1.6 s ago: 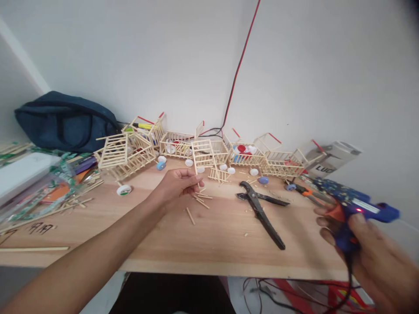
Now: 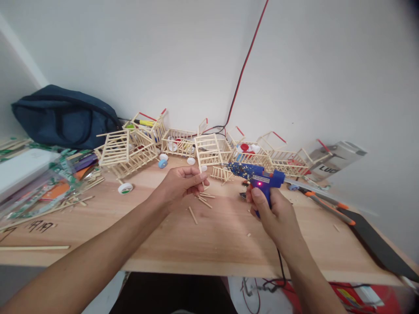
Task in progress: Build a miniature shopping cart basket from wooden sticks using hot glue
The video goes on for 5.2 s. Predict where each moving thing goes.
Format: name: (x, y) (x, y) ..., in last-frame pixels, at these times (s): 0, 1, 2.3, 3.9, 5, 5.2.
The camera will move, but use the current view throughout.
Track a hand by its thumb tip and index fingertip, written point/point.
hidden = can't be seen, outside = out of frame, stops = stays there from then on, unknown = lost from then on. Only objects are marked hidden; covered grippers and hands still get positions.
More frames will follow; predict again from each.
blue hot glue gun: (259, 177) (257, 176) (278, 157) (321, 229) stops
ladder-shaped wooden stick panel: (208, 150) (207, 150) (209, 152) (211, 149) (198, 155) (195, 157)
left hand: (211, 176)/(205, 181) (212, 176)/(205, 182) (211, 177)/(206, 183) (213, 178)/(208, 183) (207, 167)/(205, 176) (205, 169)/(202, 178)
right hand: (252, 190)/(249, 196) (252, 189)/(251, 195) (274, 168)/(259, 176) (346, 218)/(339, 214) (217, 179)/(216, 191) (216, 180)/(214, 191)

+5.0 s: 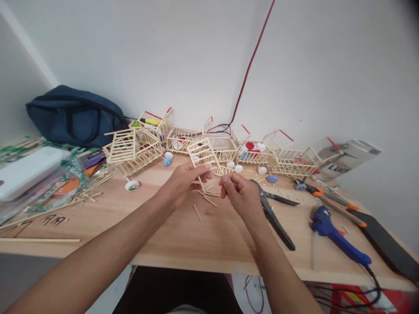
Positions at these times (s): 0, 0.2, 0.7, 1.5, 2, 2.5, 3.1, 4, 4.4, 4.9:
ladder-shaped wooden stick panel: (203, 154) (200, 155) (202, 154) (202, 154) (215, 150) stops

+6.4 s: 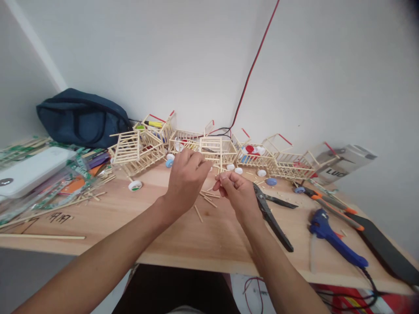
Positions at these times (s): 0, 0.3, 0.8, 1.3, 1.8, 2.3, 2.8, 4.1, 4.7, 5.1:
ladder-shaped wooden stick panel: (210, 149) (209, 150) (207, 151) (206, 151) (206, 150) (222, 150) (221, 151) (222, 151) (228, 183) (228, 199)
left hand: (211, 167)/(209, 171) (210, 166)/(208, 171) (209, 164)/(208, 169) (207, 164)/(206, 169) (207, 165)/(207, 170) (199, 158)/(200, 161) (212, 169)/(210, 175) (212, 171)/(208, 179) (207, 167)/(212, 168) (210, 172)/(218, 172)
right hand: (220, 175)/(216, 182) (219, 175)/(216, 183) (215, 175)/(212, 183) (213, 175)/(211, 183) (213, 176)/(210, 183) (228, 171)/(224, 179) (227, 173)/(222, 179) (226, 174)/(222, 181) (231, 177)/(224, 174) (238, 177)/(230, 173)

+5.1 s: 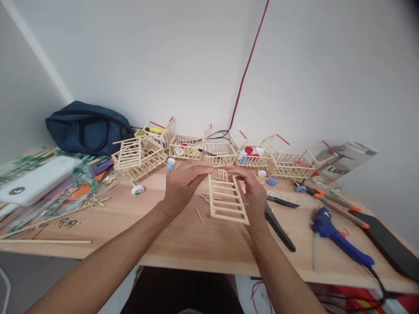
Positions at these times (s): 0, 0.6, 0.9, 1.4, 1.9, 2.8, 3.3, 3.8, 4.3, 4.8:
ladder-shaped wooden stick panel: (227, 200) (222, 202) (220, 203) (220, 197) (218, 199) (213, 199) stops
left hand: (208, 174)/(215, 174) (207, 173)/(213, 173) (208, 174)/(214, 175) (210, 172)/(211, 180) (216, 184)/(210, 187) (211, 178)/(212, 180) (212, 179)/(212, 181) (211, 179)/(209, 184) (212, 186)/(212, 183) (211, 189)/(210, 186)
right hand: (235, 178)/(228, 175) (233, 175)/(230, 168) (232, 174)/(226, 168) (235, 173)/(230, 170) (230, 175)/(228, 170) (226, 178)/(221, 177) (225, 178)/(222, 182) stops

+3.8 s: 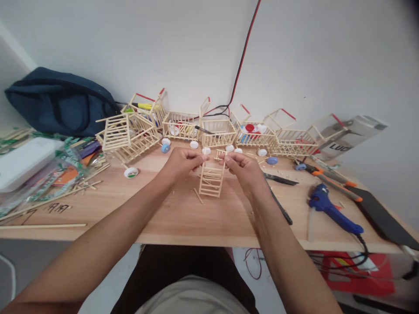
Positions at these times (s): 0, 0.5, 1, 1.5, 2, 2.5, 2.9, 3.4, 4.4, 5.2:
left hand: (209, 158)/(207, 164) (210, 166)/(210, 163) (209, 169)/(208, 166) (206, 160)/(207, 161) (207, 164)/(206, 166) (209, 165)/(206, 165) (211, 166)/(206, 165) (211, 166)/(206, 165) (210, 163)/(205, 164) (214, 172)/(211, 170)

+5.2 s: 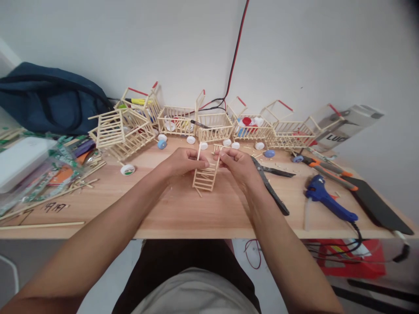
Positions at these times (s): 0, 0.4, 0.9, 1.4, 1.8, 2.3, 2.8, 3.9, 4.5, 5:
ladder-shaped wooden stick panel: (206, 174) (204, 176) (205, 178) (208, 172) (210, 169) (211, 171) (208, 173) (207, 176) (192, 164) (175, 153)
left hand: (211, 166)/(207, 165) (211, 167)/(208, 166) (211, 168)/(207, 169) (210, 153)/(207, 160) (206, 160)/(201, 158) (206, 162)/(203, 161) (213, 164)/(207, 162) (204, 151)/(204, 153) (191, 140)/(189, 143) (170, 128)/(169, 132)
right hand: (219, 152)/(217, 156) (217, 153)/(214, 156) (216, 154)/(213, 157) (222, 152)/(218, 154) (226, 148)/(224, 150) (225, 148)/(223, 150) (223, 150)/(220, 153) (220, 153)/(218, 156) (210, 167)/(207, 169) (241, 162)/(245, 176)

